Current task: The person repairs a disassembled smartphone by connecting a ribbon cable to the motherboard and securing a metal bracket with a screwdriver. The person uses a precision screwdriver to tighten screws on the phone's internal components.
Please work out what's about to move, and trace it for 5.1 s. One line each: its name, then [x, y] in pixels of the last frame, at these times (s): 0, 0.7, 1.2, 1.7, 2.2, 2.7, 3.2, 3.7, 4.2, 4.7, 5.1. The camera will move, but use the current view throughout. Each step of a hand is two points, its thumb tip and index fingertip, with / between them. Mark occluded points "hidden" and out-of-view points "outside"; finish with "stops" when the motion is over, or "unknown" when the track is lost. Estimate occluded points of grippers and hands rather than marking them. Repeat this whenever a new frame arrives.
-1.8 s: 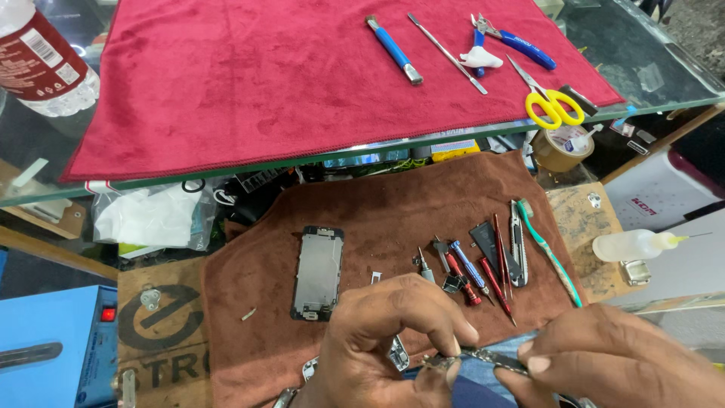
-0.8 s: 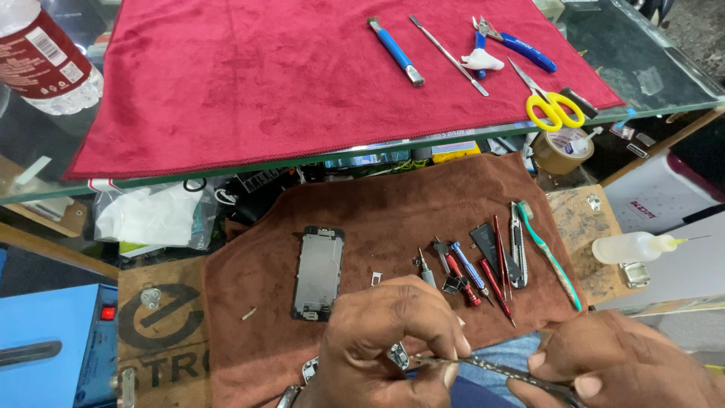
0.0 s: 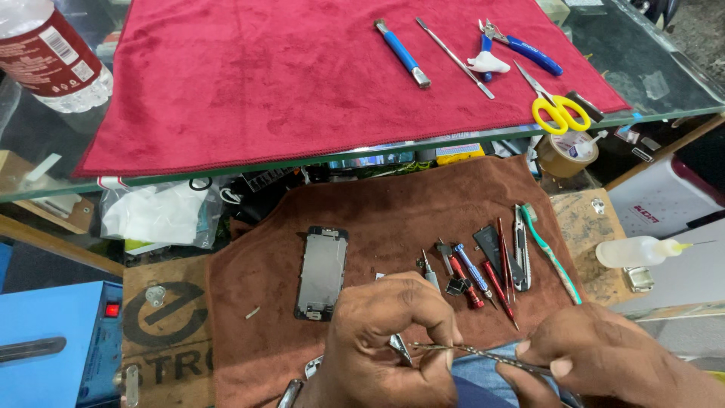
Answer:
phone motherboard: [498, 358] [531, 329] [530, 332] [529, 333] [530, 337] [534, 336] [531, 339] [527, 335] [527, 330] [528, 325] [526, 322]
left hand: [449, 352]/[446, 338] [436, 329]/[436, 309] [434, 324]/[433, 312] [434, 324]/[432, 318] [431, 329]/[433, 322] [437, 330]/[437, 326] [429, 327]/[432, 322] [424, 322]/[428, 315] [426, 317]/[432, 313] [435, 313]/[439, 306] [429, 312]/[436, 307]
right hand: [518, 392]/[538, 357] [531, 336]/[579, 311] [528, 334]/[578, 317] [530, 337]/[582, 323] [527, 337]/[584, 319] [529, 336]/[586, 317] [527, 342]/[580, 328] [522, 335]/[574, 321] [521, 332]/[571, 315] [529, 327]/[568, 311] [523, 329]/[566, 310]

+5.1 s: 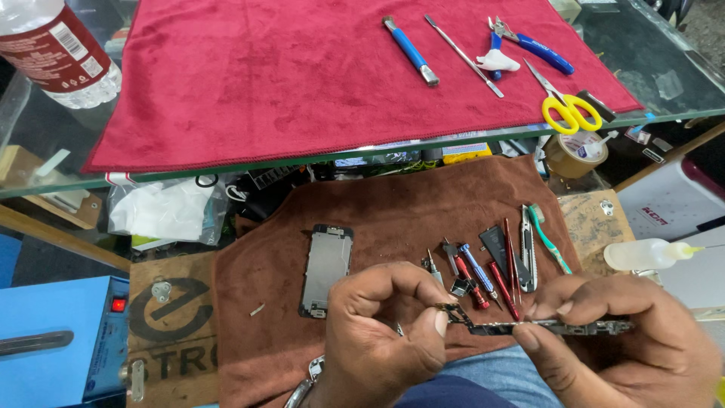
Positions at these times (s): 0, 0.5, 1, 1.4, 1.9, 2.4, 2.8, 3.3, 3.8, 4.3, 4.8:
phone motherboard: [535, 326] [533, 326] [539, 315] [538, 321] [531, 324] [528, 326] [531, 318] [531, 326] [531, 327] [530, 328] [511, 297]
left hand: [436, 314]/[443, 309] [432, 310]/[441, 305] [451, 304]/[434, 295] [447, 296]/[437, 285] [444, 301]/[435, 291] [440, 300]/[432, 295] [437, 301]/[438, 287] [437, 308]/[437, 296] [436, 316]/[436, 304] [432, 318]/[435, 305] [437, 281]/[441, 278]
right hand: [531, 333]/[576, 315] [526, 330]/[569, 318] [537, 321]/[579, 303] [528, 320]/[576, 309] [522, 328]/[566, 315] [517, 324]/[559, 318] [526, 327]/[566, 315] [524, 327]/[569, 318] [529, 330]/[574, 317] [526, 330]/[568, 318] [506, 300]/[526, 281]

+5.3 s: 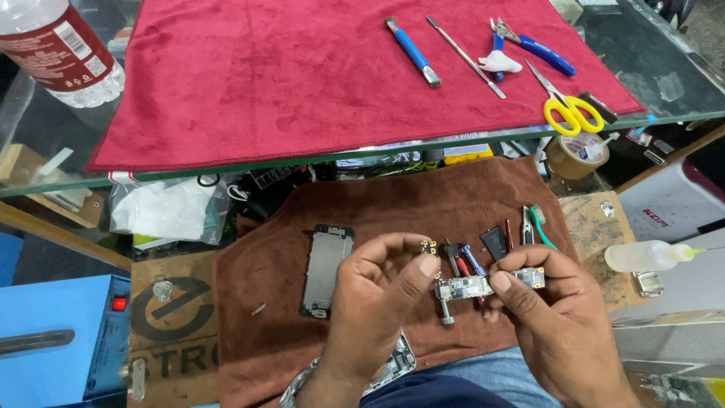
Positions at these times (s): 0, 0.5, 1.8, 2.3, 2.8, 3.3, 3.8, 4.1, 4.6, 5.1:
phone motherboard: [481, 284] [465, 296] [472, 263] [473, 269] [509, 245] [502, 256] [489, 265] [464, 280] [498, 266] [474, 281]
silver phone rear housing: [385, 365] [385, 365] [377, 361] [384, 354] [385, 273] [407, 276] [424, 295] [424, 292] [421, 296] [435, 294]
left hand: [428, 264]/[428, 248] [427, 294]/[428, 264] [373, 330]/[377, 316] [390, 334]/[390, 316] [353, 233]/[380, 233] [385, 232]/[409, 230] [396, 238]/[424, 245] [408, 244]/[421, 238] [396, 233]/[420, 250] [415, 249]/[431, 247]
right hand: [505, 281]/[501, 267] [484, 287]/[466, 292] [484, 274]/[480, 252] [478, 284]/[481, 266] [523, 257]/[524, 244] [517, 289]/[521, 259] [506, 303]/[506, 273] [491, 308]/[481, 294] [527, 298]/[507, 272] [503, 339]/[505, 299]

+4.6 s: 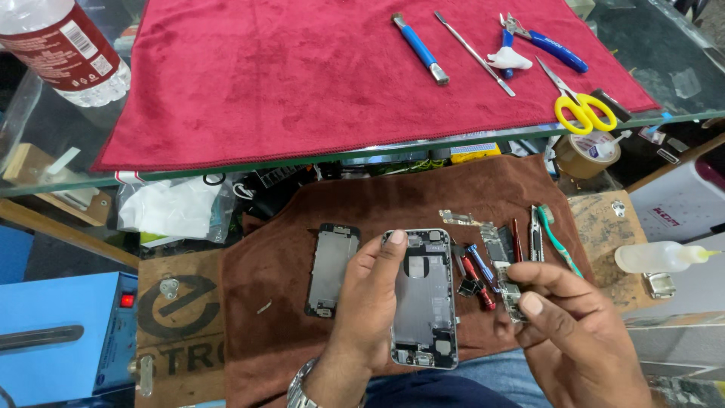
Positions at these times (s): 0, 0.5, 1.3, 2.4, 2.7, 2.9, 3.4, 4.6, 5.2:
phone motherboard: [502, 266] [477, 281] [453, 277] [453, 279] [452, 279] [451, 280] [451, 282] [448, 279] [452, 284]
left hand: [398, 233]/[423, 251] [417, 250]/[434, 247] [416, 249]/[432, 242] [417, 248]/[434, 245] [417, 248]/[434, 245] [418, 247]/[434, 244] [420, 248]/[436, 245] [416, 248]/[430, 242] [420, 251]/[434, 247]
right hand: [530, 299]/[510, 273] [507, 340]/[508, 300] [463, 343]/[466, 303] [458, 341]/[464, 306] [456, 340]/[462, 307] [456, 342]/[464, 315] [450, 340]/[468, 336] [452, 340]/[459, 310] [456, 342]/[460, 309]

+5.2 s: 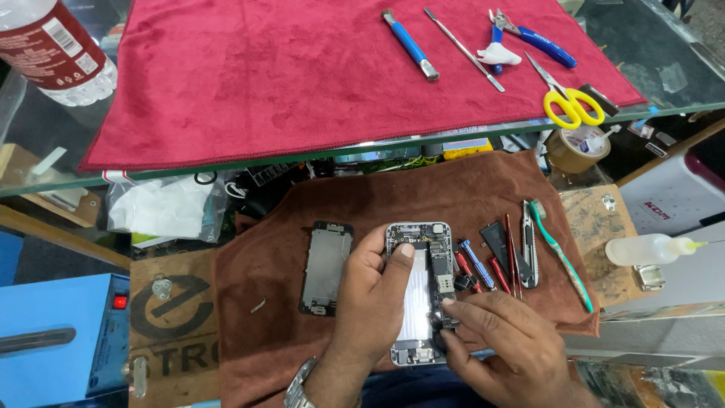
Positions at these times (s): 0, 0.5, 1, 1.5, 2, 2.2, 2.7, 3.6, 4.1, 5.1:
phone motherboard: [443, 277] [446, 280] [449, 280] [444, 279] [434, 275] [434, 275] [446, 277] [440, 261] stops
left hand: [410, 245]/[425, 240] [413, 245]/[428, 237] [415, 246]/[426, 237] [415, 244]/[423, 232] [409, 244]/[422, 236] [409, 243]/[421, 233] [430, 264]/[428, 227] [444, 271]/[415, 215] stops
right hand: [447, 335]/[450, 301] [443, 332]/[448, 305] [452, 330]/[457, 298] [437, 331]/[444, 300] [431, 331]/[451, 321] [436, 329]/[444, 313] [450, 308]/[443, 279] [466, 311]/[440, 286] [454, 315]/[441, 289] [451, 305]/[437, 292]

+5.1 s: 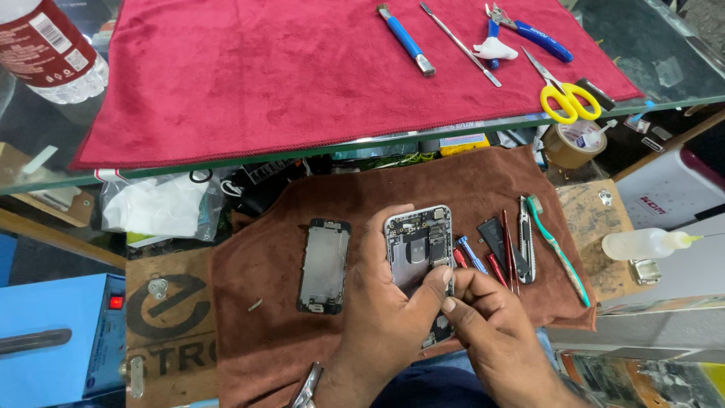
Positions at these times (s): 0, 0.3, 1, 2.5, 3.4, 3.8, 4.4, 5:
phone motherboard: [439, 256] [435, 254] [438, 254] [452, 290] [39, 209] [339, 239] [494, 359] [501, 373]
silver phone rear housing: [421, 279] [418, 281] [418, 277] [427, 295] [44, 232] [310, 241] [478, 356] [487, 363]
small black camera module: [461, 280] [461, 280] [461, 280] [461, 280] [461, 280] [472, 264] [488, 242] [517, 320]
left hand: [445, 269]/[412, 211] [442, 266]/[405, 214] [446, 264]/[407, 214] [401, 260]/[423, 257] outside [255, 193]/[278, 188] [458, 336]/[453, 284] [464, 354]/[470, 338]
right hand: [448, 304]/[434, 290] [447, 303]/[440, 293] [453, 308]/[441, 297] [460, 330]/[455, 322] [443, 261]/[447, 250] [423, 255]/[425, 240] [504, 253]/[497, 238] [523, 330]/[539, 302]

